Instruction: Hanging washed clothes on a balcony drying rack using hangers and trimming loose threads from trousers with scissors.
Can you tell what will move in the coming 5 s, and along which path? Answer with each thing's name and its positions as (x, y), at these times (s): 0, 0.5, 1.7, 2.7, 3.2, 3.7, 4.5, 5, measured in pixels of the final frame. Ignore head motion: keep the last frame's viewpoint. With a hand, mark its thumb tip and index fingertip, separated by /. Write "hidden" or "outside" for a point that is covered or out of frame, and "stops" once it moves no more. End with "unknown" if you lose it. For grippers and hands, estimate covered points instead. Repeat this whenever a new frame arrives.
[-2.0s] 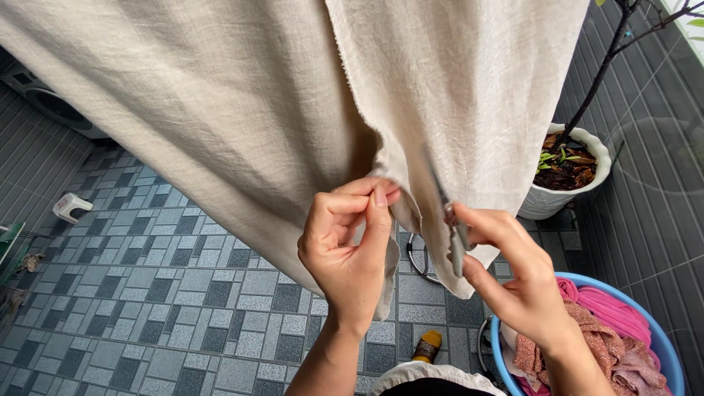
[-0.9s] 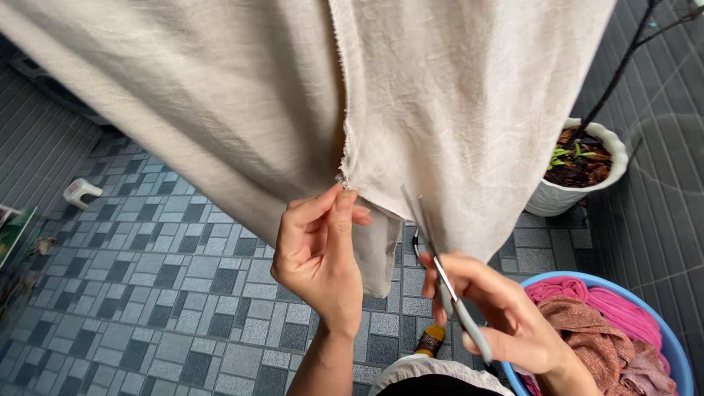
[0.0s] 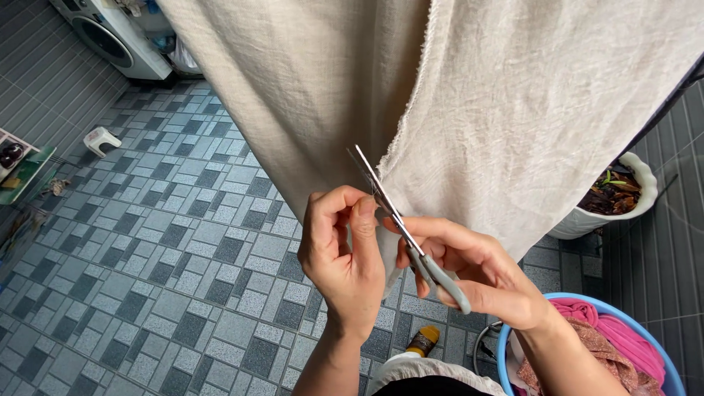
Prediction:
beige linen trousers: (407, 93) (440, 94) (438, 140) (438, 140) (438, 140) (421, 133) (476, 211) (490, 249)
grey-handled scissors: (409, 240) (460, 265) hidden hidden hidden outside outside outside
left hand: (365, 199)/(361, 199) (377, 210)/(376, 210) outside (457, 271)/(440, 256) (399, 266)/(337, 260) (402, 228)/(388, 207) (465, 291)/(481, 278) (462, 308)/(454, 268)
right hand: (452, 294)/(396, 229) (490, 327)/(440, 250) unknown

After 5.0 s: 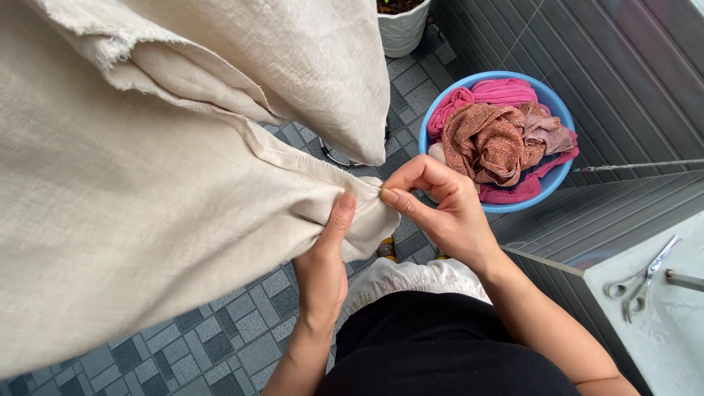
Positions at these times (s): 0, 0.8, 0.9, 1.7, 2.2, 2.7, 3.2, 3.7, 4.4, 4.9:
beige linen trousers: (176, 143) (108, 117) (102, 115) outside outside outside outside outside outside outside
left hand: (346, 201)/(320, 171) (309, 198)/(286, 179) (305, 200)/(277, 184) (82, 58)/(39, 42) (21, 62)/outside (36, 80)/(86, 83) (52, 88)/(91, 77) (99, 95)/(115, 88) (16, 53)/(57, 58) outside
right hand: (389, 198)/(390, 194) (348, 178)/(340, 167) (341, 162)/(334, 150) (146, 32)/(149, 13) (154, 39)/(160, 17) outside outside/(190, 20) (183, 26)/(190, 62) (272, 124)/(226, 121) outside

